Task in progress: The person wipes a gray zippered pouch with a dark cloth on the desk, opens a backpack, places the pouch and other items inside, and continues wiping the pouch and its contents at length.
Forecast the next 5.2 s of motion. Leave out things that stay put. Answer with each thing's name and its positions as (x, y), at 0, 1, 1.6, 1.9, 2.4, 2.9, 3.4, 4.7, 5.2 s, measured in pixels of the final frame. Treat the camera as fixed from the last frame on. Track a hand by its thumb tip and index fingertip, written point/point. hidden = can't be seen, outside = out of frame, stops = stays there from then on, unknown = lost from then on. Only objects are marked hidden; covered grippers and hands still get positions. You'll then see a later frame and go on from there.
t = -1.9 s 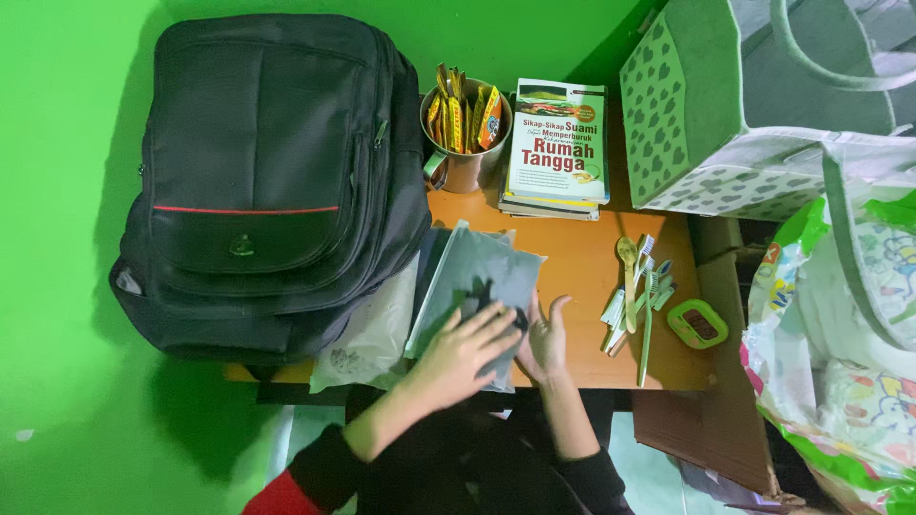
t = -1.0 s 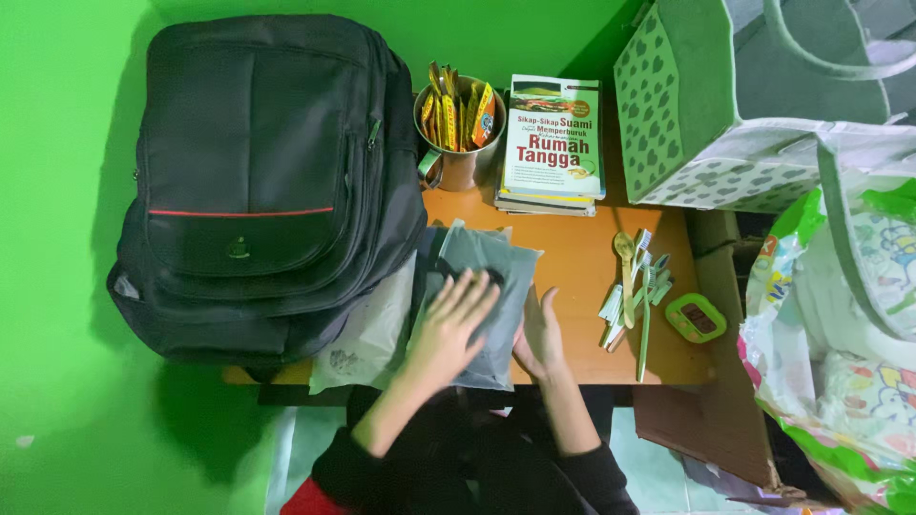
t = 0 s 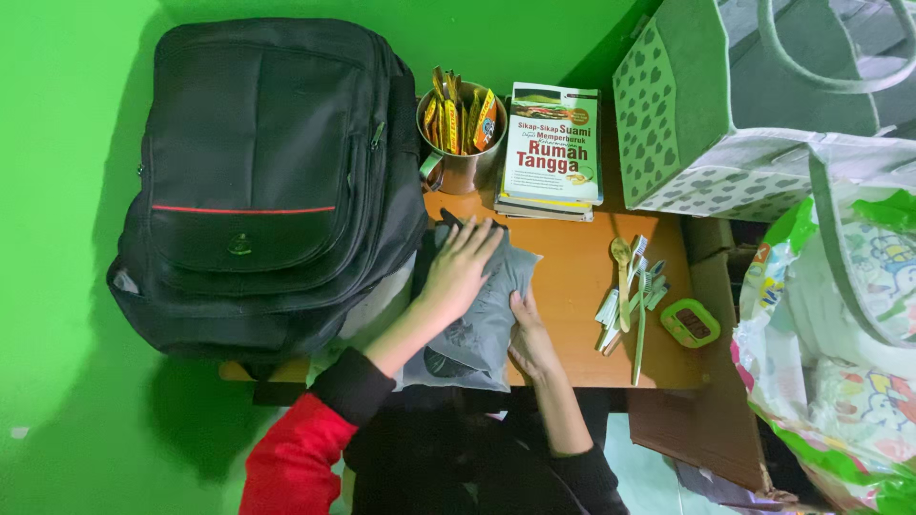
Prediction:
dark cloth: (469, 246) (467, 240) (492, 348) (480, 307) (461, 265) (495, 239) (491, 332) (455, 236) (483, 338)
left hand: (486, 276)/(499, 229) (493, 270)/(503, 224) (493, 398)/(521, 363) (481, 352)/(511, 315) (485, 307)/(494, 257) (510, 276)/(525, 233) (488, 367)/(517, 337) (477, 265)/(485, 220) (487, 381)/(513, 354)
right hand: (516, 293)/(513, 269) (514, 294)/(514, 272) (568, 291)/(517, 277) (536, 290)/(524, 275) (522, 291)/(520, 268) (554, 282)/(511, 264) (561, 287)/(511, 272) (509, 295)/(513, 267) (547, 284)/(509, 269)

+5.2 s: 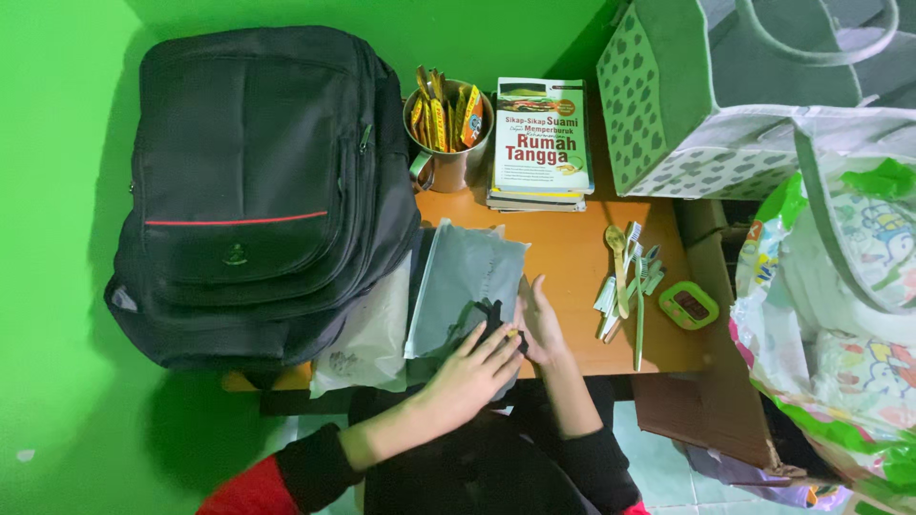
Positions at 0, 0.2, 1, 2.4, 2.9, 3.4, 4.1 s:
dark cloth: (485, 335) (484, 300) (464, 333) (456, 327) (423, 325) (464, 318) (494, 349)
light gray zippered pouch: (464, 293) (464, 292) (462, 297) (491, 292) (499, 325) (498, 354) (481, 348)
left hand: (491, 377)/(516, 349) (489, 338)/(516, 315) (472, 362)/(491, 322) (482, 360)/(477, 312) (442, 339)/(421, 298) (489, 341)/(484, 289) (513, 387)/(514, 327)
right hand: (546, 276)/(506, 265) (546, 275)/(507, 266) (546, 275)/(501, 262) (524, 300)/(512, 282) (523, 344)/(518, 314) (505, 380)/(510, 341) (506, 378)/(513, 328)

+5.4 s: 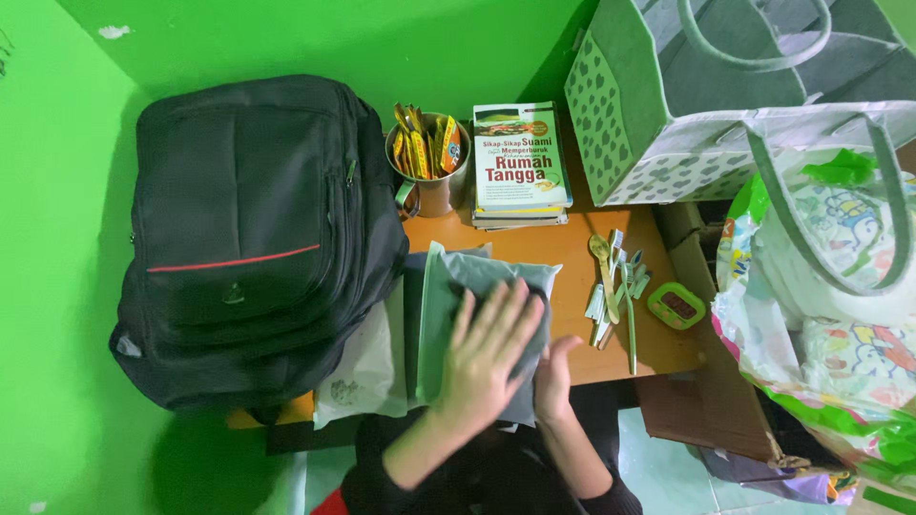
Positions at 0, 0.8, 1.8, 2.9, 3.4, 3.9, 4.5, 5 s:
dark cloth: (507, 326) (505, 344) (459, 355) (501, 312) (424, 341) (420, 372) (443, 340) (463, 312)
light gray zippered pouch: (482, 333) (498, 319) (513, 326) (482, 335) (525, 309) (460, 331) (475, 317) (469, 337)
left hand: (528, 355)/(535, 301) (539, 376)/(531, 318) (482, 372)/(460, 326) (538, 334)/(523, 280) (442, 348)/(426, 308) (464, 370)/(434, 320) (461, 372)/(428, 325) (505, 332)/(481, 282)
right hand: (574, 341)/(524, 312) (563, 334)/(529, 312) (569, 341)/(544, 317) (555, 344)/(529, 314) (555, 320)/(551, 299) (533, 358)/(513, 303) (499, 357)/(495, 318) (534, 364)/(501, 330)

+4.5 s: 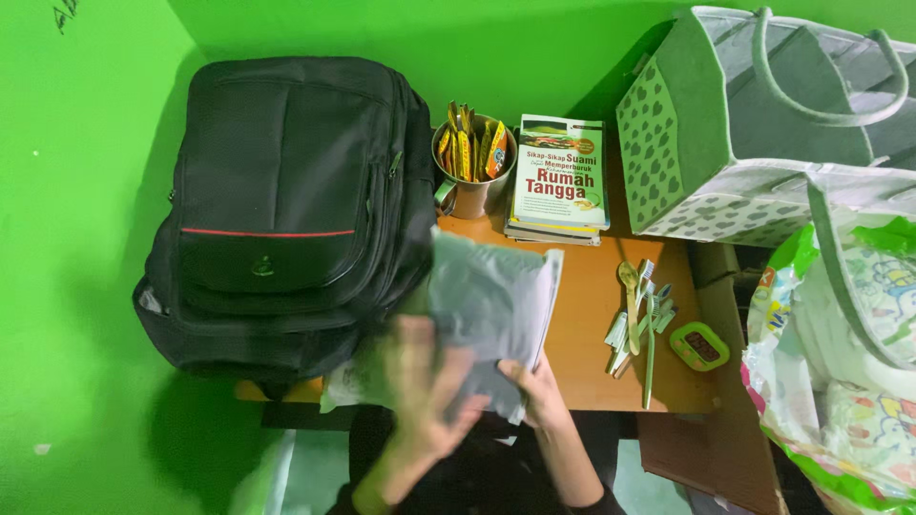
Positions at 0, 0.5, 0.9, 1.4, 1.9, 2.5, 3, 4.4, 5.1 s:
dark cloth: (454, 346) (478, 318) (504, 361) (510, 371) (459, 303) (493, 304) (489, 351) (501, 318) (469, 341)
light gray zippered pouch: (487, 323) (477, 342) (485, 317) (490, 315) (479, 350) (467, 347) (491, 304) (659, 268) (311, 348)
left hand: (472, 379)/(447, 327) (520, 345)/(505, 292) (530, 388)/(540, 344) (533, 410)/(549, 361) (476, 325)/(460, 279) (512, 339)/(509, 288) (498, 379)/(479, 327) (558, 367)/(546, 306) (290, 406)/(280, 384)
right hand: (506, 367)/(506, 328) (540, 380)/(509, 340) (577, 353)/(515, 341) (594, 352)/(536, 332) (521, 368)/(506, 334) (511, 368)/(492, 342) (573, 369)/(513, 305) (680, 311)/(671, 278) (398, 327)/(377, 278)

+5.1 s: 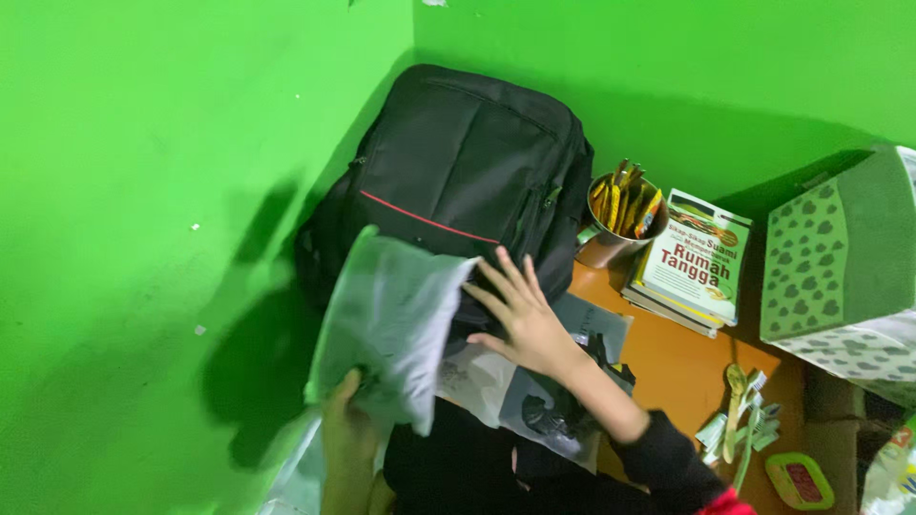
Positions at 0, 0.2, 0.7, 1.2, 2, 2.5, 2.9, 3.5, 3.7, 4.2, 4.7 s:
dark cloth: (604, 372) (604, 372) (604, 372) (604, 372) (604, 372) (604, 372) (587, 392) (494, 326) (529, 349) (549, 314) (547, 344)
light gray zippered pouch: (389, 329) (342, 351) (418, 305) (438, 231) hidden hidden hidden hidden hidden hidden hidden
dark gray zippered pouch: (563, 385) (563, 385) (563, 385) (563, 385) (563, 385) (563, 385) (563, 385) (566, 380) (592, 386) stops
left hand: (356, 374)/(350, 350) (306, 397)/(311, 376) (377, 317)/(387, 307) (401, 176)/(414, 165) (426, 182)/(414, 155) (464, 466)/(509, 423) (589, 435)/(610, 380) (489, 340)/(485, 304) (523, 376)/(520, 335) (567, 346)/(563, 305) (559, 375)/(557, 334)
right hand: (480, 341)/(479, 289) (485, 309)/(462, 270) (520, 165)/(519, 147) (521, 181)/(516, 158) (511, 193)/(508, 172) (516, 360)/(508, 307) (648, 402)/(638, 388) (579, 406)/(604, 393) (582, 416)/(635, 389) (522, 455)/(603, 392) (518, 458)/(608, 398)

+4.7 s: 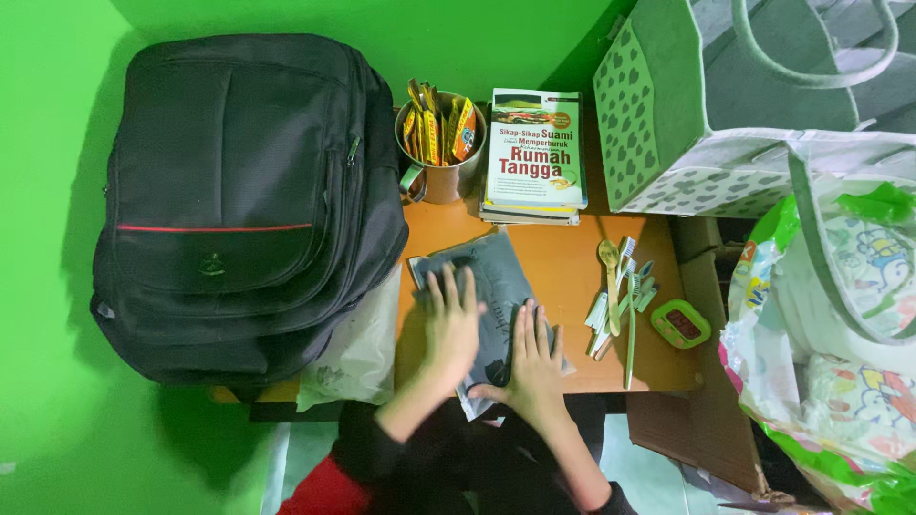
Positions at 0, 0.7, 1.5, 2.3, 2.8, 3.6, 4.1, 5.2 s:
dark cloth: (451, 289) (477, 264) (529, 332) (519, 361) (498, 342) (491, 367) (462, 274) (443, 393)
left hand: (482, 308)/(464, 272) (503, 281)/(495, 248) (532, 360)/(547, 327) (519, 388)/(539, 354) (504, 364)/(512, 325) (499, 393)/(497, 348) (488, 296)/(483, 257) (421, 402)/(454, 368)
right hand: (471, 400)/(529, 311) (468, 398)/(534, 311) (599, 382)/(596, 317) (605, 382)/(608, 321) (594, 373)/(598, 313) (579, 368)/(590, 313) (576, 365)/(592, 312) (476, 433)/(473, 351)

